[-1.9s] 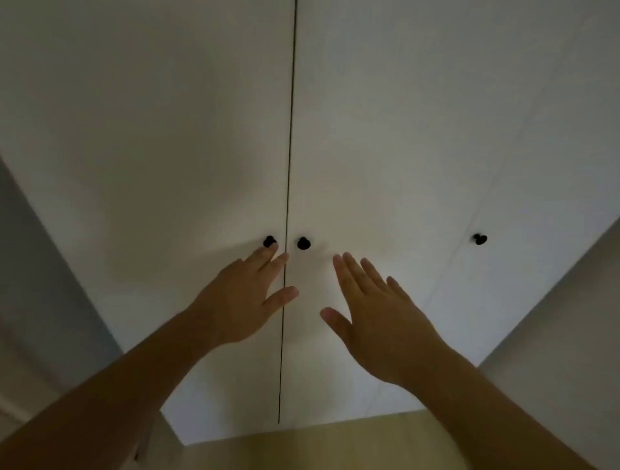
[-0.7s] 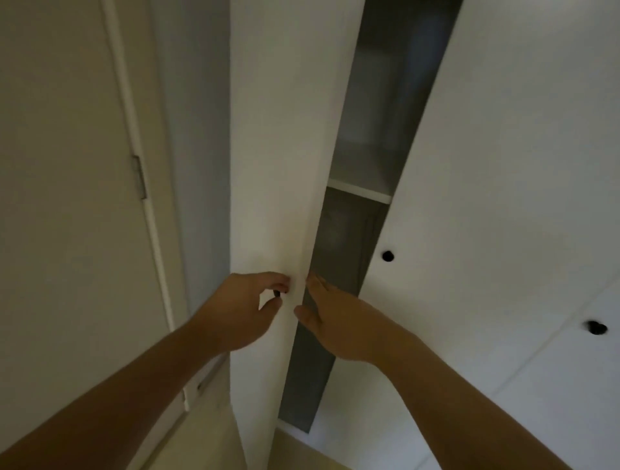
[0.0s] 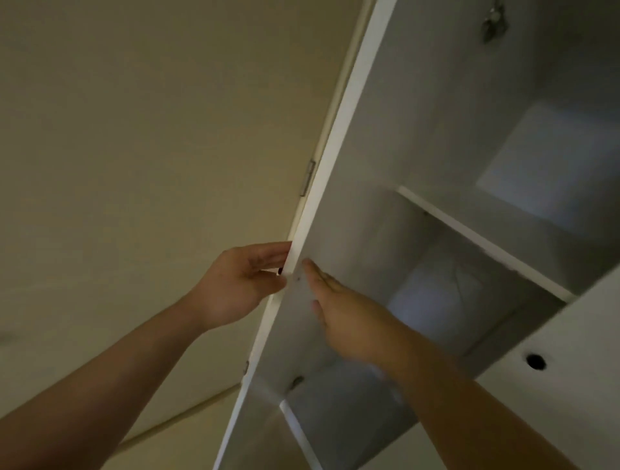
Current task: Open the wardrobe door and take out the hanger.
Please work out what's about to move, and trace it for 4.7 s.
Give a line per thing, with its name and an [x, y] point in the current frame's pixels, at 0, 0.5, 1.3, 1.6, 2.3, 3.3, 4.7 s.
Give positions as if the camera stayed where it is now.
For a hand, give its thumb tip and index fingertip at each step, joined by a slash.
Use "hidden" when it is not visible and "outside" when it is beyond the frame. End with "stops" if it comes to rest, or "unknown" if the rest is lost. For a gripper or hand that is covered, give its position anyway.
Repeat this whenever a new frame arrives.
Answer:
white wardrobe door: [325, 233] [328, 190] [348, 240] stops
white wardrobe door: [567, 378] [567, 378] [567, 378] outside outside outside outside
left hand: [279, 281]/[301, 250] [251, 252]/[248, 209] [491, 322]/[507, 317] [546, 342]/[564, 339] [537, 440]/[563, 454] unknown
right hand: [311, 298]/[305, 257] [293, 263]/[277, 225] [511, 372]/[531, 334] [546, 420]/[579, 392] outside unknown

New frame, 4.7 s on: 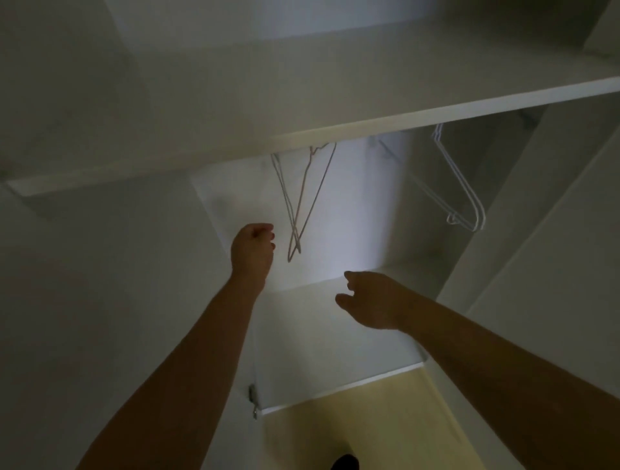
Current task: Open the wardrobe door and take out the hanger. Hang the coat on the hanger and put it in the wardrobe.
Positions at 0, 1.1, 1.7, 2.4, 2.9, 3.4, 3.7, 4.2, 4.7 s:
white wire hanger: [286, 199] [294, 203] [291, 199] [321, 194] [336, 206] [380, 326] [488, 429] outside hidden
beige wire hanger: [310, 194] [315, 205] [342, 200] [412, 184] [408, 182] [408, 182] [408, 182] hidden hidden
left hand: [266, 234]/[273, 228] [321, 249]/[315, 231] [297, 222]/[296, 235] [350, 209]/[344, 221] [375, 226]/[370, 249] [361, 346]/[343, 347] [449, 432]/[422, 410] outside unknown
right hand: [335, 291]/[346, 279] [322, 259]/[315, 246] [371, 234]/[375, 231] [427, 225]/[428, 229] [422, 214]/[434, 204] [437, 326]/[441, 321] outside outside unknown

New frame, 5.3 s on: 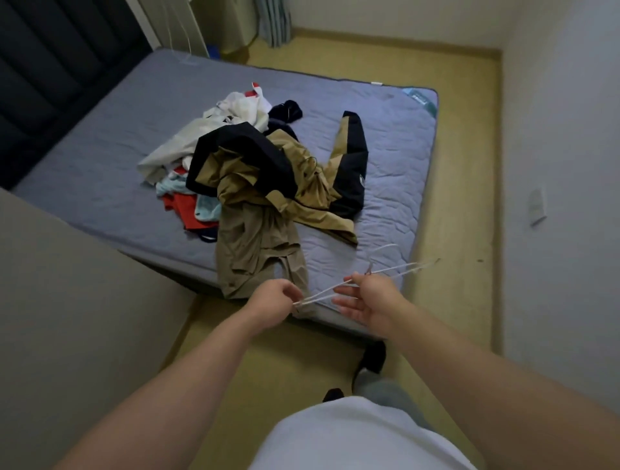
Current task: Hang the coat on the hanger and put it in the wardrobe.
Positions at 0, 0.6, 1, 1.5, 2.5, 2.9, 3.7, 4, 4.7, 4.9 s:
white wire hanger: [360, 283] [309, 213] [290, 205] [285, 190] [258, 48] [250, 51] [218, 202] [166, 184] [135, 404] [133, 469]
tan and black coat: [286, 174] [286, 174] [275, 173] [260, 156] [232, 156] [286, 197] [181, 308] [142, 394] outside outside
left hand: [289, 307]/[303, 300] [251, 200]/[259, 199] [260, 184]/[263, 180] [250, 157]/[257, 144] [166, 71]/[133, 35] [257, 103]/[248, 113] outside/[29, 257] outside outside outside
right hand: [353, 279]/[341, 284] [304, 208]/[298, 212] [290, 212]/[284, 211] [280, 185]/[277, 184] [238, 43]/[230, 40] [237, 79]/[231, 77] [197, 224]/[193, 209] [101, 235]/[123, 222] [100, 404]/[152, 394] outside/[146, 454]

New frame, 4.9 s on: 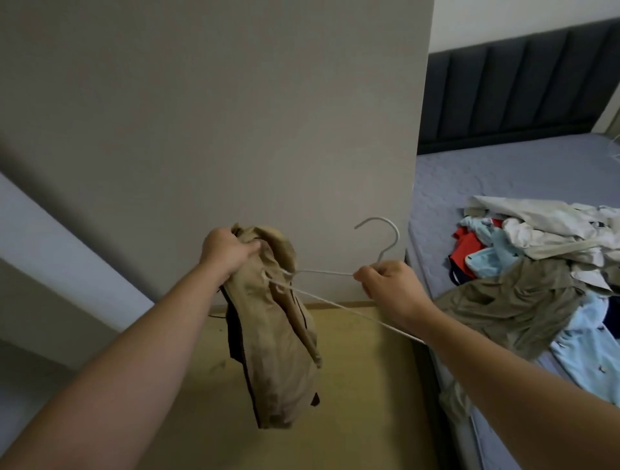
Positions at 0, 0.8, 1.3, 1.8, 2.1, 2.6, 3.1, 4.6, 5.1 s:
white wire hanger: [363, 289] [335, 310] [364, 304] [378, 306] [363, 323] [314, 293] [180, 251] outside outside
tan and black coat: [271, 325] [295, 349] [346, 339] [334, 340] [322, 346] [286, 324] [242, 326] outside outside
left hand: [260, 243]/[244, 245] [292, 300]/[304, 277] [325, 259]/[318, 250] [359, 270]/[339, 259] [363, 259]/[325, 265] [306, 209]/[260, 220] [152, 206]/[113, 238] outside outside
right hand: [358, 269]/[368, 292] [321, 272]/[327, 255] [352, 274]/[359, 276] [380, 245]/[363, 264] [374, 278]/[359, 267] [350, 333]/[359, 316] [313, 287]/[342, 254] [4, 335]/[18, 313] outside

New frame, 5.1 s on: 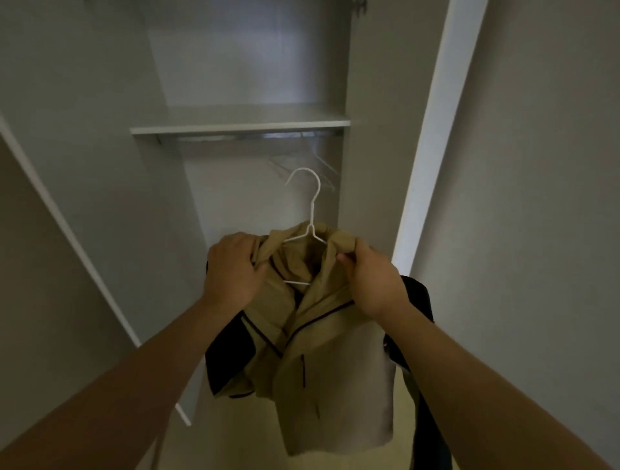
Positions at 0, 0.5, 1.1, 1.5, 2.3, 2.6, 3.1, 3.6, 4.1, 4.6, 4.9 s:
white wire hanger: [310, 237] [243, 207] [231, 175] [242, 160] [243, 149] [242, 157] [237, 162] [237, 162] hidden hidden hidden
tan and black coat: [315, 334] [244, 281] [235, 212] [244, 197] [255, 198] [257, 205] [242, 211] [241, 211] [260, 207] [262, 224] [259, 232]
left hand: [262, 262]/[257, 264] [248, 225]/[221, 208] [230, 187]/[224, 178] [240, 169]/[233, 163] [245, 159]/[236, 147] [245, 168]/[236, 156] [234, 181]/[229, 174] [225, 189]/[229, 187] [249, 228]/[251, 225] [259, 251]/[258, 251] [251, 268]/[250, 272]
right hand: [342, 250]/[346, 252] [263, 219]/[269, 225] [244, 181]/[249, 187] [253, 167]/[258, 173] [252, 153]/[258, 153] [252, 163]/[257, 163] [244, 182]/[251, 174] [241, 197]/[244, 193] [251, 242]/[259, 234] [263, 251]/[264, 254] [264, 262]/[263, 264]

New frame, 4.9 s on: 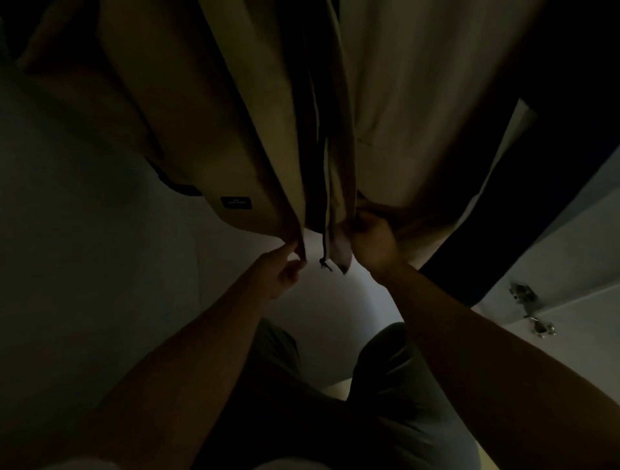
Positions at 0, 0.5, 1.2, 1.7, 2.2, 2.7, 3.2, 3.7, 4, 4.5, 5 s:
tan and black coat: [320, 116] [327, 147] [344, 150] [343, 163] [329, 173] [332, 174] [336, 173] [334, 175] [333, 174] [335, 176] [338, 181]
left hand: [302, 242]/[301, 254] [314, 264]/[312, 270] [333, 268]/[335, 264] [323, 271]/[322, 268] [322, 278]/[319, 275] [331, 267]/[327, 269] [335, 260]/[333, 261] [331, 265]/[330, 266] [332, 265]/[330, 267] [339, 272]/[334, 264] [346, 275]/[339, 266]
right hand: [348, 225]/[342, 229] [352, 256]/[356, 259] [365, 272]/[363, 270] [362, 280]/[358, 282] [346, 287]/[344, 290] [347, 279]/[342, 276] [346, 277]/[336, 276] [339, 277]/[335, 277] stops

